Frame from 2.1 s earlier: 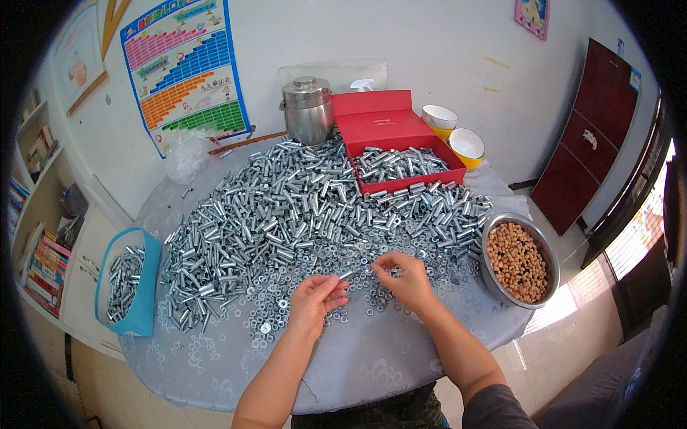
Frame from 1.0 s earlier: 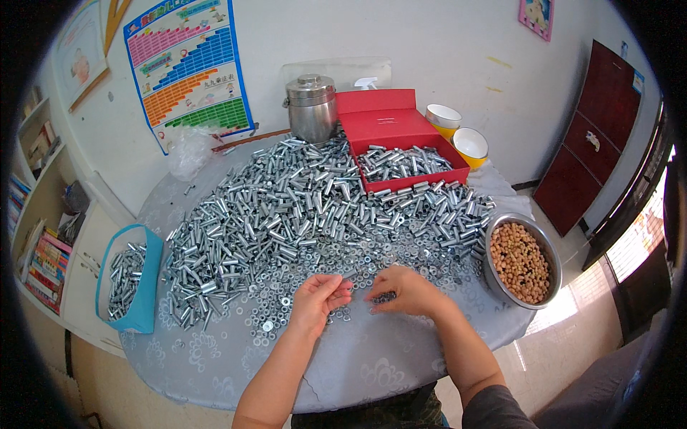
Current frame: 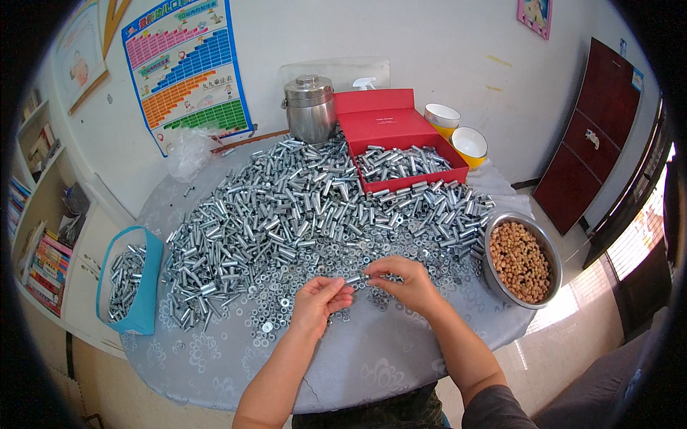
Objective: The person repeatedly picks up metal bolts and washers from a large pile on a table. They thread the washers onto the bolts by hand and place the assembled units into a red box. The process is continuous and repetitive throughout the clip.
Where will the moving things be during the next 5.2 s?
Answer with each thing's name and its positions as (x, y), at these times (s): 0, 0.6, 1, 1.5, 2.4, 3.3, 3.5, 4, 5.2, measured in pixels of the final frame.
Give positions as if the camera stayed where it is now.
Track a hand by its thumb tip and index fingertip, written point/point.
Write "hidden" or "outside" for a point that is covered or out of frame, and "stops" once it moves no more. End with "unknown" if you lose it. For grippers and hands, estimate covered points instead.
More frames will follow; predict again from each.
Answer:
metal bolt with sleeve: (352, 280) (353, 281) (358, 284) (347, 276) (357, 246) hidden hidden hidden hidden
metal sleeve: hidden hidden hidden hidden hidden (357, 232) (355, 241) (366, 262) (363, 264)
left hand: (338, 280)/(338, 282) (338, 280)/(339, 284) (344, 282)/(344, 287) (334, 277)/(334, 281) (330, 269)/(339, 271) (281, 261)/(282, 259) (285, 274)/(288, 258) (285, 272)/(289, 260) (326, 276)/(326, 274)
right hand: (374, 281)/(370, 270) (373, 283)/(371, 271) (378, 271)/(377, 280) (379, 269)/(370, 274) (371, 239)/(369, 243) (356, 237)/(358, 229) (355, 250)/(360, 241) (364, 270)/(365, 260) (369, 268)/(370, 254)

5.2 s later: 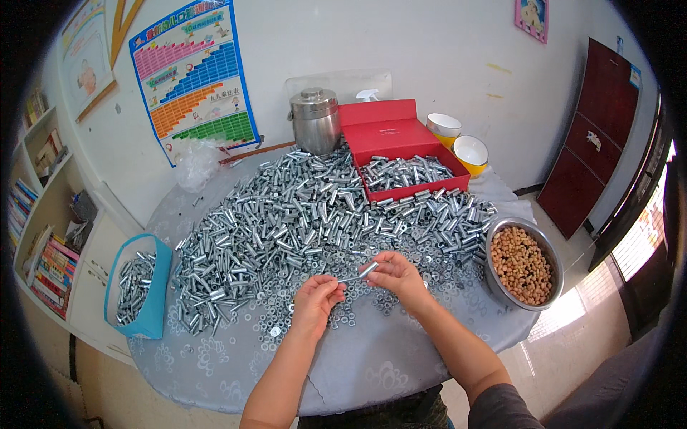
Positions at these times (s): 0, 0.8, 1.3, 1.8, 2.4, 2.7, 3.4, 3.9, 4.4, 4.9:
metal bolt: (345, 280) (346, 278) (349, 280) (350, 282) (358, 287) (358, 286) (354, 285) (357, 286) (353, 284) (351, 284)
metal washer: hidden hidden (407, 271) (392, 275) (374, 280) (368, 280) hidden hidden hidden hidden
left hand: (332, 282)/(332, 280) (334, 281)/(339, 275) (336, 281)/(340, 277) (337, 283)/(342, 279) (345, 287)/(352, 286) (344, 288)/(351, 286) (341, 286)/(347, 284) stops
right hand: (374, 274)/(374, 260) (396, 266)/(392, 255) (414, 278)/(412, 271) (396, 279)/(401, 273) (379, 281)/(377, 277) (374, 284)/(370, 275) (391, 282)/(391, 277) (378, 285)/(379, 278) (376, 303)/(375, 289) (378, 287)/(381, 277)

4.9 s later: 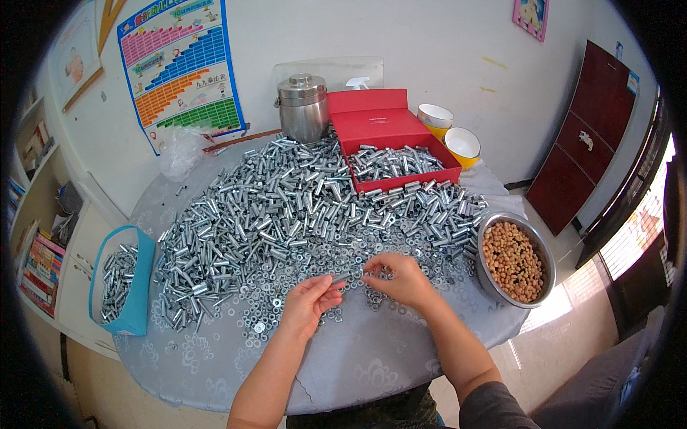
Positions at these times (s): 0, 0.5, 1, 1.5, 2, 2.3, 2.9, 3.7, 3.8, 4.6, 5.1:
metal bolt: (338, 278) (340, 279) (336, 274) (337, 275) (351, 279) (383, 204) hidden hidden hidden hidden hidden
metal bolt: hidden hidden hidden hidden hidden hidden hidden hidden hidden (304, 264) (339, 279)
metal sleeve: hidden hidden hidden hidden hidden hidden (375, 226) (374, 254) (374, 254) (377, 250) (361, 269)
left hand: (326, 279)/(332, 278) (326, 279)/(333, 279) (322, 276)/(330, 274) (323, 275)/(329, 274) (335, 280)/(338, 277) (320, 271)/(326, 267) (310, 269)/(316, 265) (275, 272)/(272, 267) (275, 272)/(272, 268) (318, 262)/(313, 258) (340, 275)/(344, 281)
right hand: (366, 281)/(369, 271) (364, 280)/(359, 268) (369, 270)/(362, 279) (367, 269)/(359, 278) (353, 282)/(346, 274) (392, 207)/(389, 203) (383, 230)/(383, 221) (377, 263)/(381, 254) (376, 265)/(379, 254) (381, 256)/(376, 242) (367, 274)/(369, 262)

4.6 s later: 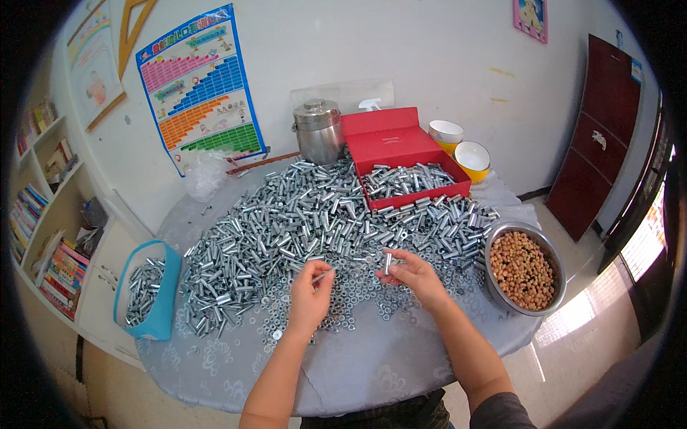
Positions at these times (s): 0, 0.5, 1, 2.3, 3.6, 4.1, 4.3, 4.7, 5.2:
metal bolt: (320, 277) (352, 291) (356, 285) (364, 299) (351, 293) stops
metal sleeve: (388, 263) (372, 281) hidden hidden hidden hidden hidden hidden hidden
left hand: (333, 274)/(328, 271) (353, 286)/(357, 292) (355, 285)/(358, 287) (360, 292)/(358, 299) (347, 285)/(350, 293) stops
right hand: (391, 268)/(387, 255) (378, 286)/(380, 275) (371, 299)/(369, 286) (375, 299)/(375, 295) (380, 305)/(384, 297) (381, 302)/(384, 300) (379, 302)/(381, 298) (380, 296)/(379, 290) (378, 309)/(378, 302)

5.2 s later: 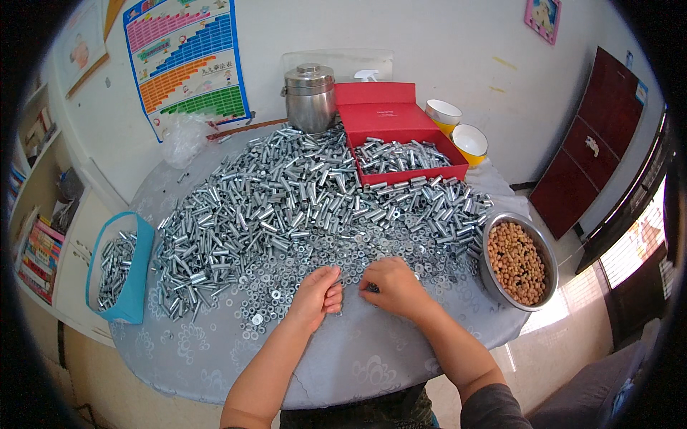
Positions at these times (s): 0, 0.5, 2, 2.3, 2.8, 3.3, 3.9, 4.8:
metal bolt: (339, 277) (349, 282) (348, 278) (347, 280) (340, 275) (350, 279) (413, 161) hidden
left hand: (337, 268)/(335, 279) (346, 273)/(342, 284) (340, 271)/(344, 274) (341, 270)/(343, 275) (336, 266)/(339, 271) (344, 269)/(345, 273) (331, 263)/(332, 257) (331, 263)/(334, 257)
right hand: (367, 293)/(366, 285) (360, 279)/(358, 277) (362, 280)/(357, 267) (360, 284)/(356, 273) (367, 274)/(363, 285) (372, 268)/(365, 269) (423, 166)/(418, 166) (368, 219)/(369, 213)

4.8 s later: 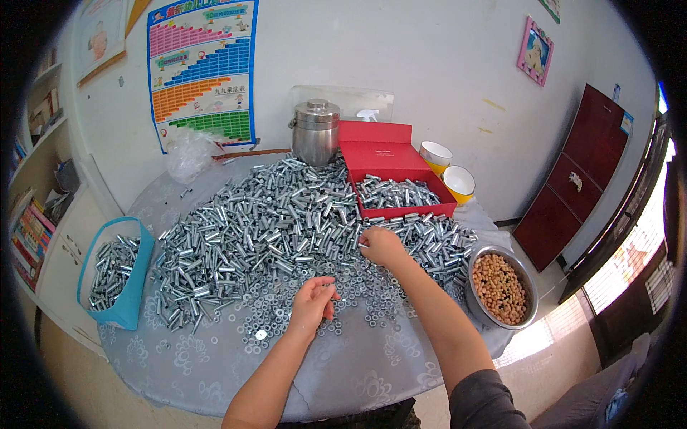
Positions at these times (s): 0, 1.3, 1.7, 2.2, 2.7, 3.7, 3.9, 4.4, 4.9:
metal bolt: (326, 285) (350, 288) (346, 288) (349, 289) (350, 291) (353, 295) (350, 292) (345, 287) (343, 289)
metal sleeve: (363, 246) (371, 274) hidden hidden hidden hidden hidden hidden hidden
metal washer: hidden hidden hidden (381, 275) (370, 284) (364, 286) (360, 284) hidden hidden
left hand: (332, 286)/(334, 282) (340, 295)/(341, 293) (341, 293)/(342, 287) (340, 293)/(343, 290) (340, 295)/(343, 292) (342, 295)/(345, 296) (339, 294)/(343, 295) (334, 289)/(338, 289) (332, 290)/(337, 288)
right hand: (364, 250)/(365, 244) (381, 268)/(376, 263) (358, 291)/(356, 282) (384, 277)/(385, 272) (374, 285)/(376, 283) (370, 284)/(366, 282) (366, 286)/(361, 283) (370, 288)/(366, 279) (364, 295)/(366, 291)

